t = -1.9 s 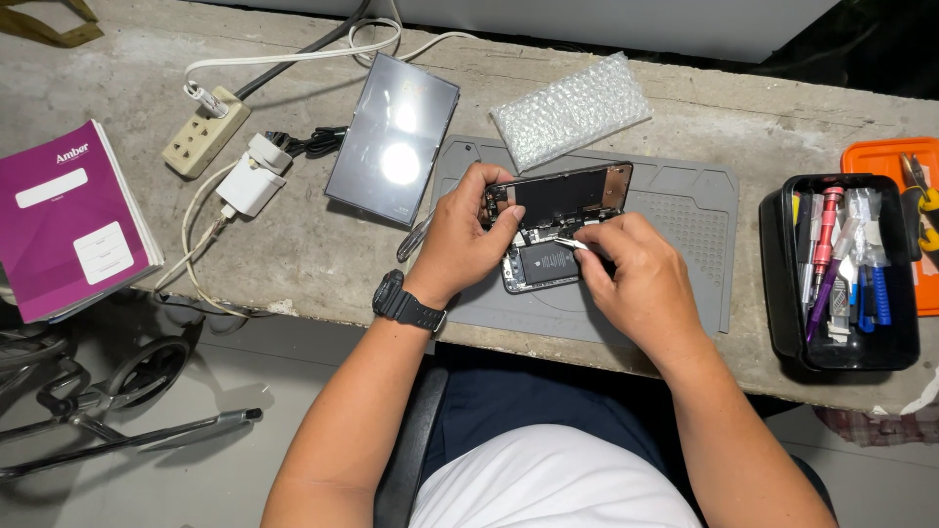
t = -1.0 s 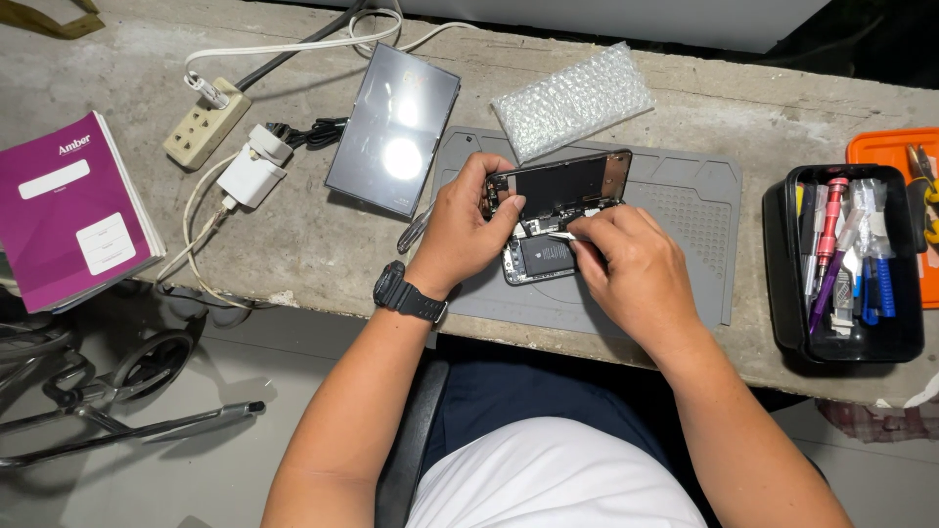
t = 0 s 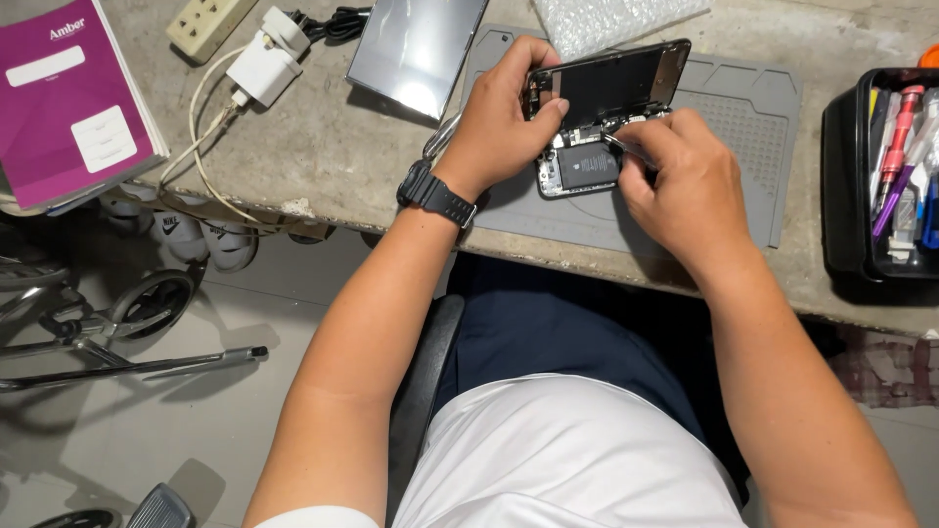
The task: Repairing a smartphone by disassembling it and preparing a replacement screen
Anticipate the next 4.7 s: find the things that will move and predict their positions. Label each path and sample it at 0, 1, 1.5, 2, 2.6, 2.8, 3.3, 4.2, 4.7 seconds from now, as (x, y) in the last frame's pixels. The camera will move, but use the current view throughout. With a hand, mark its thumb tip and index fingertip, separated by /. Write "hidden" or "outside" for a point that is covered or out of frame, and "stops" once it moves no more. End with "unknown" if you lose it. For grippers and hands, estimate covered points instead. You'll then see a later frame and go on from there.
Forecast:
metal tweezers: (628, 148) (604, 142) (608, 143) (614, 143) (608, 139) (606, 139) (609, 133) stops
left hand: (560, 102)/(554, 79) (560, 101)/(557, 77) (556, 109)/(553, 75) (554, 107)/(551, 75) (556, 107)/(555, 74) (550, 105)/(553, 75) (540, 116)/(555, 75) (548, 115)/(556, 70) (548, 114)/(557, 69)
right hand: (634, 161)/(619, 138) (626, 159)/(604, 133) (628, 163)/(619, 153) (616, 155)/(604, 137) (607, 146)/(596, 134) (604, 147)/(599, 138) (601, 141)/(599, 137) stops

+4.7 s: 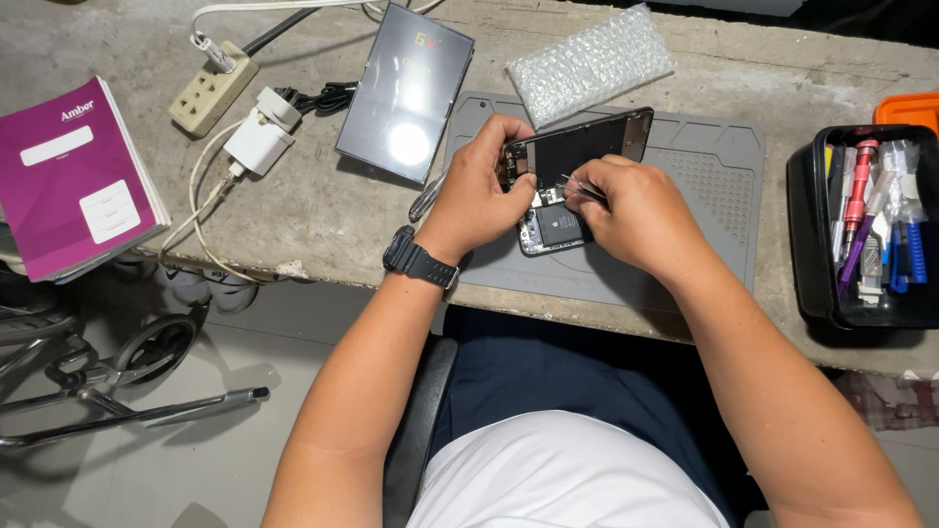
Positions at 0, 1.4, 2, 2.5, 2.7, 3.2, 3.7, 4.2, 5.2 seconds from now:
smartphone screen assembly: (580, 150) (556, 124) (545, 100) (571, 72) (579, 73) (596, 78) (606, 91) (610, 84) (602, 76)
metal tweezers: (590, 191) (673, 185) (671, 216) (674, 218) (676, 218) (677, 221) (705, 228) stops
bubble wrap sleeve: (588, 66) (588, 66) (588, 66) (588, 66) (588, 66) (588, 66) (612, 59) (614, 46) (614, 46)
left hand: (527, 181)/(532, 142) (509, 161)/(500, 120) (506, 136)/(490, 93) (542, 90)/(521, 54) (546, 85)/(532, 42) (542, 116)/(567, 32) (533, 84)/(581, 41) (538, 96)/(588, 30) (381, 121)/(350, 56)
right hand: (579, 196)/(573, 193) (676, 188)/(676, 164) (675, 209)/(686, 175) (683, 209)/(692, 176) (686, 210)/(693, 178) (682, 211)/(683, 190) (674, 188)/(690, 153) (648, 129)/(677, 72) (623, 150)/(618, 140)

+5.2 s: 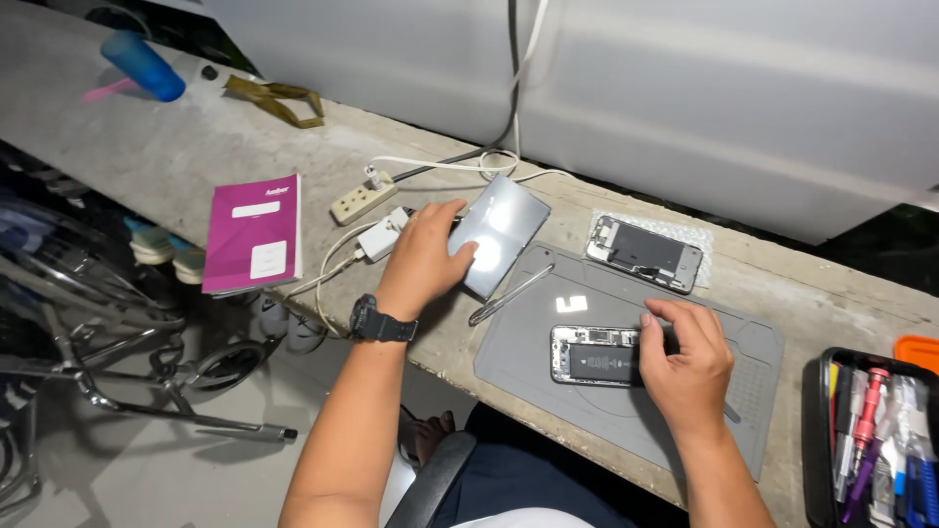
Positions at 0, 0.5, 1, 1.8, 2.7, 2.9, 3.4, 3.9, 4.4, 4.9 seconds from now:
metal tweezers: (728, 409) (728, 409) (728, 409) (728, 409) (728, 409) (728, 409) (728, 409) (711, 393) (695, 378) (679, 363)
black GX-11 screen box: (497, 235) (507, 222) (499, 210) (437, 261) (685, 356) (718, 366) (726, 404) (745, 389) (712, 376) (635, 308)
left hand: (471, 248)/(464, 203) (520, 270)/(490, 209) (506, 236)/(482, 200) (394, 261)/(438, 251) (648, 345)/(723, 358) (681, 345)/(765, 379) (714, 385)/(765, 395) (793, 480)/(721, 318) (745, 405)/(724, 301) (662, 299)/(648, 295)
right hand: (649, 315)/(645, 306) (640, 320)/(630, 315) (581, 319)/(572, 313) (498, 236)/(494, 239) (760, 427)/(752, 403) (791, 460)/(776, 437) outside (794, 446)/(814, 401) (778, 427)/(787, 387) (705, 383)/(706, 363)

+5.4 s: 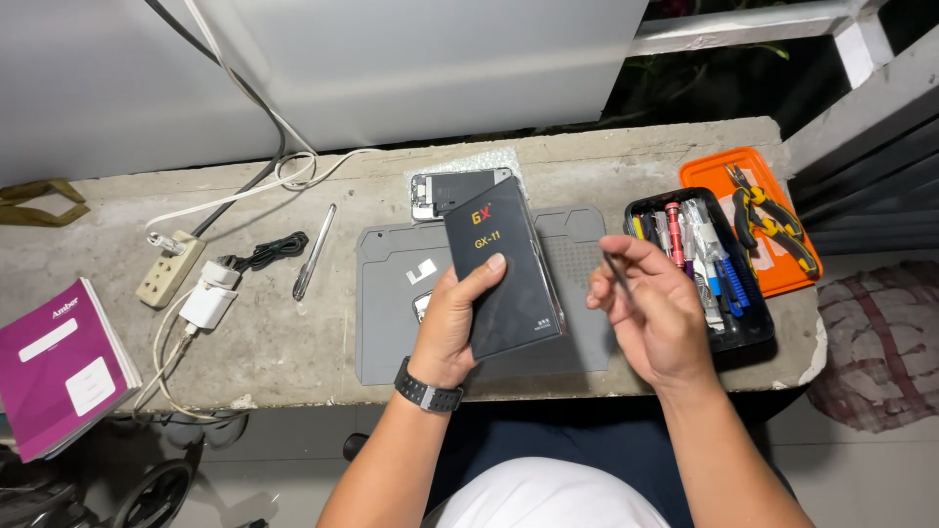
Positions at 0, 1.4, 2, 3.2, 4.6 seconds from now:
metal tweezers: (621, 280) (629, 245) (616, 248) (608, 297) (613, 294)
black GX-11 screen box: (503, 268) (547, 286) (540, 285) (509, 267) (515, 267)
left hand: (509, 256)/(503, 252) (568, 288)/(537, 272) (560, 286)/(529, 270) (532, 261)/(500, 252) (539, 259)/(506, 250)
right hand: (625, 284)/(607, 244) (604, 227)/(601, 215) (599, 233)/(589, 225) (591, 281)/(578, 276) (586, 279)/(580, 272)

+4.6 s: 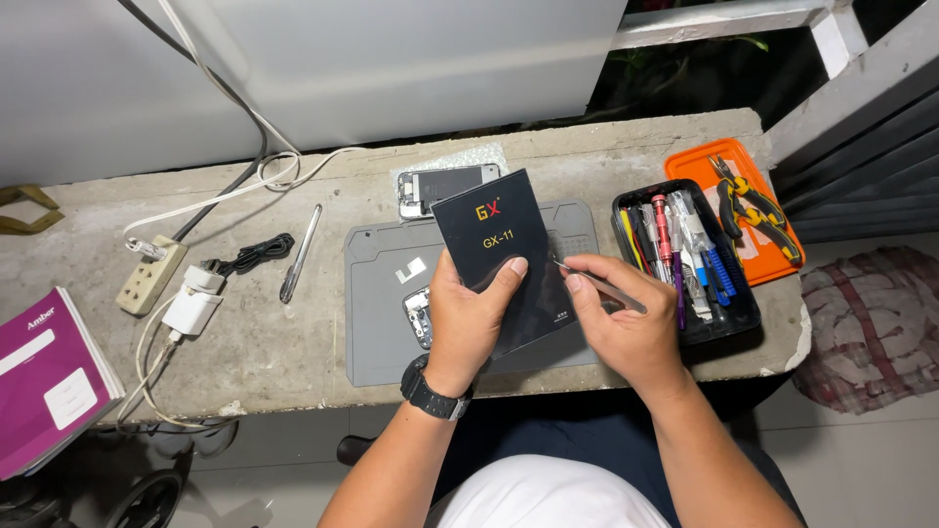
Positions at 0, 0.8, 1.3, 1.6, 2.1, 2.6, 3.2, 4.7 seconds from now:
metal tweezers: (602, 287) (599, 307) (607, 328) (623, 315) (576, 291) (576, 262) (576, 262) hidden
black GX-11 screen box: (503, 263) (497, 257) (494, 255) (471, 244) (497, 253) (511, 254) (520, 278) (543, 258)
left hand: (527, 254)/(494, 246) (522, 250)/(490, 244) (516, 237)/(484, 239) (483, 219)/(456, 224) (511, 239)/(484, 230) (534, 254)/(506, 234) (540, 285)/(519, 254) (570, 296)/(488, 198)
right hand: (575, 273)/(568, 266) (575, 294)/(565, 293) (585, 315)/(570, 314) (602, 305)/(585, 296) (579, 328)/(570, 269) (570, 326)/(560, 277) (570, 334)/(573, 243) (588, 309)/(607, 229)

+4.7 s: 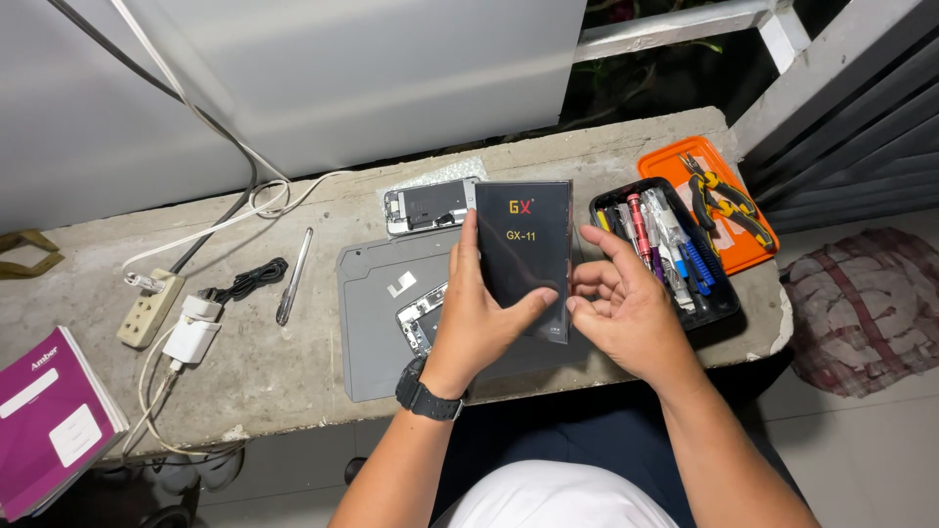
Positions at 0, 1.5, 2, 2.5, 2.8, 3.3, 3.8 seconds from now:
black GX-11 screen box: (524, 261) (543, 275) (532, 296) (525, 287) (529, 289) (523, 292) (525, 297)
left hand: (551, 295)/(467, 208) (538, 313)/(497, 222) (517, 332)/(490, 237) (521, 322)/(478, 232) (525, 325)/(484, 225) (518, 325)/(480, 227) (518, 328)/(482, 232)
right hand: (573, 307)/(584, 229) (590, 286)/(588, 210) (611, 239)/(591, 228) (575, 280)/(572, 220) (587, 266)/(579, 226) (598, 248)/(578, 229) (594, 258)/(584, 241)

